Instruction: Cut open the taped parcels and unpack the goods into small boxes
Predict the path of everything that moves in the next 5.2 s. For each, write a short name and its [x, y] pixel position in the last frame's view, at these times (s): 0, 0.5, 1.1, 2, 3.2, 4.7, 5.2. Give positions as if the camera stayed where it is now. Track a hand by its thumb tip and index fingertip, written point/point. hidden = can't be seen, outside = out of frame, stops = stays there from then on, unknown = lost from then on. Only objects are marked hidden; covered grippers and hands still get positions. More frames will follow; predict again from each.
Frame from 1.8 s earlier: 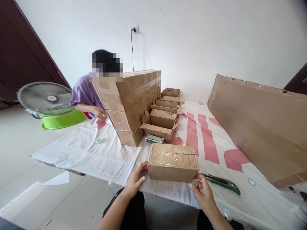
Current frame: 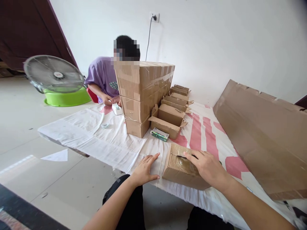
taped cardboard parcel with notched flaps: [186, 167] [190, 169] [196, 169] [193, 169] stops
green utility knife: [192, 159] [195, 163] [238, 174] hidden hidden [238, 193] [238, 193]
left hand: [159, 178]/[160, 153] [176, 182]/[171, 146] [176, 181]/[170, 147] [175, 181]/[171, 148] [174, 183]/[171, 148] [174, 177]/[171, 148] [174, 178]/[171, 148]
right hand: [198, 158]/[185, 154] [198, 161]/[188, 157] [238, 173]/[226, 166] [215, 165]/[211, 163] [189, 158]/[187, 161] [185, 172]/[188, 157] [188, 166]/[185, 157]

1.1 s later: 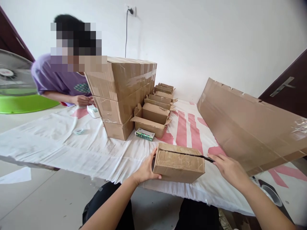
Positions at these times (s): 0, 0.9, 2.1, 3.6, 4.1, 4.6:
green utility knife: [216, 162] hidden hidden [215, 178] stops
right hand: [216, 161]/[207, 156] [195, 157]/[192, 155] [172, 154]/[171, 157] [170, 168]/[172, 153] [172, 162]/[169, 154] [171, 160]/[167, 152]

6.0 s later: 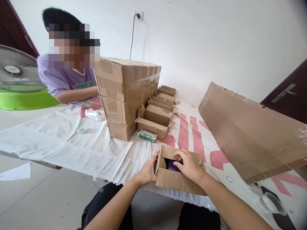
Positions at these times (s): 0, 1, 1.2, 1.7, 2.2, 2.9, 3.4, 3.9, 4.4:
taped cardboard parcel with notched flaps: [180, 171] [179, 172] [180, 170] [180, 169] [181, 168] [180, 168] [181, 168] [180, 169] [181, 164]
right hand: [176, 163]/[173, 159] [175, 161]/[174, 164] [181, 164]/[182, 167] [217, 197]/[219, 201] [214, 199]/[214, 197] [206, 170]/[204, 170] [189, 163]/[187, 159] [183, 177]/[181, 173] [192, 168]/[194, 163]

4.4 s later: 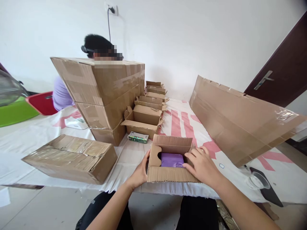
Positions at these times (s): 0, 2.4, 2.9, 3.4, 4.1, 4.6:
taped cardboard parcel with notched flaps: [173, 161] [188, 180] stops
left hand: [158, 175]/[151, 149] [174, 155]/[166, 151] [170, 152]/[166, 154] [172, 160]/[163, 148] [160, 170]/[164, 145] [166, 166]/[162, 147]
right hand: [184, 163]/[186, 157] [173, 159]/[176, 156] [172, 156]/[174, 157] [177, 162]/[177, 153] [178, 167]/[179, 162] [185, 160]/[181, 160]

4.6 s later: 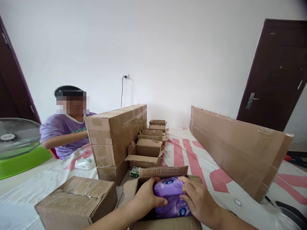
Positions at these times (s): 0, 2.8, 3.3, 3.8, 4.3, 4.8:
taped cardboard parcel with notched flaps: [166, 200] [145, 172] [148, 161] [148, 156] stops
purple tissue pack: [170, 197] hidden hidden hidden [155, 181] [139, 172]
left hand: [165, 202]/[161, 180] [143, 187]/[136, 187] [148, 172]/[140, 173] [159, 182]/[158, 178] [148, 190]/[152, 176] [145, 186]/[151, 174]

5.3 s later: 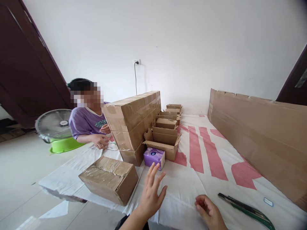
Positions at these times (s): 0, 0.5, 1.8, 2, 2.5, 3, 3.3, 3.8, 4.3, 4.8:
heavily taped cardboard parcel: [109, 179] [115, 181] [189, 195] [189, 195] [186, 195] [188, 194] [186, 195] stops
green utility knife: [247, 210] [247, 210] [232, 187] [207, 178] [188, 178] [209, 181] [191, 182] [212, 183] [232, 203] hidden
left hand: [160, 183]/[164, 173] [96, 174]/[95, 174] [157, 223]/[161, 178] [159, 225]/[161, 177] [160, 223]/[162, 177] [161, 222]/[162, 177] stops
right hand: [198, 204]/[196, 202] [195, 206]/[194, 204] [231, 190]/[231, 182] [210, 180]/[205, 170] [183, 182]/[174, 182] [209, 182]/[196, 182] [191, 183]/[182, 183] [212, 184]/[199, 183] [230, 202]/[224, 196] [195, 206]/[196, 198]

